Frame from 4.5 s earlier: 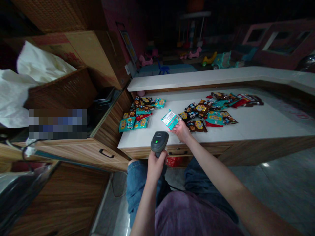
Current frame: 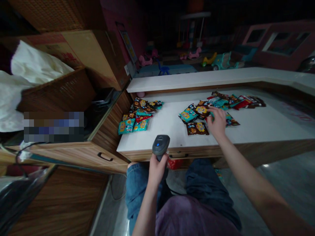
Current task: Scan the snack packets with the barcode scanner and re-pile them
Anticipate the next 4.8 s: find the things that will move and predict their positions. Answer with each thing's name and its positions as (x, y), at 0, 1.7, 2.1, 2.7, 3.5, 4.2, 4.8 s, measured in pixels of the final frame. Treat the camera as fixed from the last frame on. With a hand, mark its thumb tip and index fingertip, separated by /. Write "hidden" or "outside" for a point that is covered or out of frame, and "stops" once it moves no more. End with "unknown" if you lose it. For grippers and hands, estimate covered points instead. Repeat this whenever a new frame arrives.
gray barcode scanner: (160, 146) (160, 149) (160, 148) (160, 148) (153, 151) (159, 147) (160, 147)
black snack packet: (154, 105) hidden (171, 122) (194, 109) stops
brown snack packet: hidden (151, 110) (151, 110) (151, 110) (147, 111) (164, 125) (163, 126)
left hand: (168, 153)/(166, 155) (168, 156)/(166, 158) (168, 155)/(165, 157) (168, 155)/(165, 156) (160, 157)/(158, 160) (166, 155)/(165, 157) (168, 154)/(167, 159)

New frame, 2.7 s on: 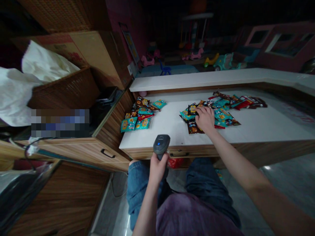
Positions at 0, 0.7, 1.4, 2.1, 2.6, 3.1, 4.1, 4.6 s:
gray barcode scanner: (161, 146) (154, 149) (160, 145) (161, 144) (161, 145) (160, 145) (155, 147) (160, 148)
brown snack packet: (153, 109) (149, 110) (165, 123) (164, 125) (200, 100) (216, 104) stops
teal snack packet: (144, 113) (144, 113) (144, 113) (144, 113) (144, 113) (144, 113) (159, 116) (168, 122)
left hand: (168, 153)/(166, 154) (161, 154)/(159, 157) (168, 152)/(166, 154) (169, 151)/(168, 156) (169, 152)/(166, 154) (167, 151)/(165, 153) (163, 153)/(161, 156) (168, 154)/(165, 157)
right hand: (196, 116)/(191, 110) (155, 114)/(151, 108) (168, 126)/(169, 121) (167, 127)/(167, 122) (202, 106)/(200, 100) (195, 108)/(190, 102) (164, 114)/(162, 112) (174, 121)/(173, 119)

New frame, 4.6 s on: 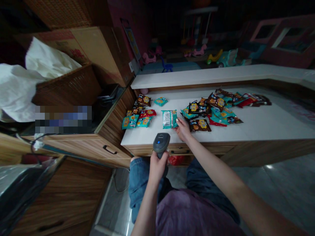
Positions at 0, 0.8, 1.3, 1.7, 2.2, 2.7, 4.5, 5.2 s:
black snack packet: (194, 107) (194, 107) (194, 107) (194, 99) stops
teal snack packet: (169, 119) (178, 117) (192, 123) (194, 114) (190, 115) stops
teal snack packet: (160, 101) (160, 101) (160, 101) (160, 101) (160, 101) (161, 105) (189, 113) (202, 123)
dark brown snack packet: (200, 124) (200, 124) (202, 121) (206, 113) (201, 115) (201, 115) hidden hidden
left hand: (169, 151)/(166, 154) (169, 149)/(166, 151) (170, 149)/(167, 153) (168, 149)/(166, 151) (167, 149)/(165, 151) (162, 149)/(160, 153) (168, 150)/(166, 151) (163, 151)/(162, 155)
right hand: (175, 118)/(174, 116) (183, 123)/(182, 117) (192, 131)/(194, 122) (194, 121)/(195, 114) (165, 113)/(164, 106) (162, 110)/(160, 105) (193, 119)/(190, 114) (162, 123)/(157, 116)

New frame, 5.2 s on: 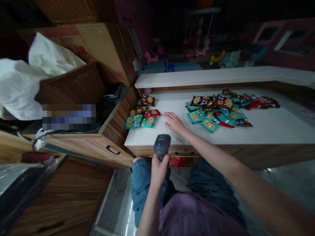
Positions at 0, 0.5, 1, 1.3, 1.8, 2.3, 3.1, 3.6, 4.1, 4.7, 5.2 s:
gray barcode scanner: (161, 146) (159, 146) (165, 143) (167, 140) (166, 141) (164, 143) (154, 147) (162, 144) (165, 142) (163, 143) (162, 144)
red snack packet: (153, 113) (158, 111) (175, 119) (176, 119) (177, 119) (203, 114) (207, 115) stops
teal snack packet: (148, 121) (148, 121) (148, 121) (148, 121) (148, 121) (148, 121) (148, 122) (173, 119) (176, 123) (193, 113) (203, 112)
left hand: (170, 153)/(168, 156) (167, 153)/(165, 156) (174, 150)/(172, 153) (177, 147)/(174, 152) (176, 148)/(174, 153) (173, 150)/(171, 154) (163, 152)/(162, 158) (170, 151)/(168, 154) (173, 149)/(172, 155) (172, 150)/(169, 153) (171, 150)/(169, 153)
right hand: (166, 123)/(161, 116) (162, 115)/(159, 111) (180, 125)/(177, 120) (179, 124)/(176, 119) (180, 124)/(178, 119) (205, 118)/(202, 112) (154, 127)/(148, 123) (177, 122)/(177, 118) (180, 125)/(179, 120) (195, 118)/(193, 111) (205, 114)/(198, 106)

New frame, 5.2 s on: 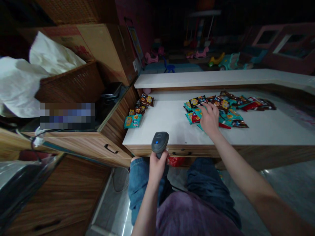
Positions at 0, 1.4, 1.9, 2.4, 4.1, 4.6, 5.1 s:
teal snack packet: (133, 121) (171, 117) (171, 117) (191, 105) (202, 107) stops
brown snack packet: hidden (138, 118) (138, 118) (138, 118) (171, 118) stops
right hand: (203, 114)/(196, 107) (175, 121)/(176, 122) (176, 121)/(176, 120) (199, 112)/(192, 106) (176, 117)/(176, 117) unknown

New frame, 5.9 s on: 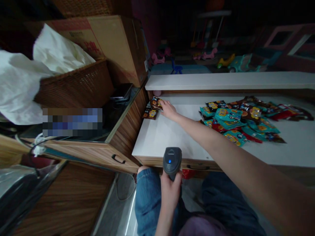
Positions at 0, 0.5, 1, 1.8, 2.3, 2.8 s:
gray barcode scanner: (172, 162) (170, 162) (176, 160) (187, 156) (185, 156) (179, 159)
brown snack packet: (157, 103) (162, 114) (179, 122) (187, 132) (185, 132) (198, 119)
brown snack packet: hidden (155, 117) (162, 123) stops
right hand: (162, 112)/(159, 101) (166, 119)/(162, 109) (179, 127)/(177, 122) (187, 139)/(183, 133) (187, 139)/(182, 133) (202, 124)/(196, 116)

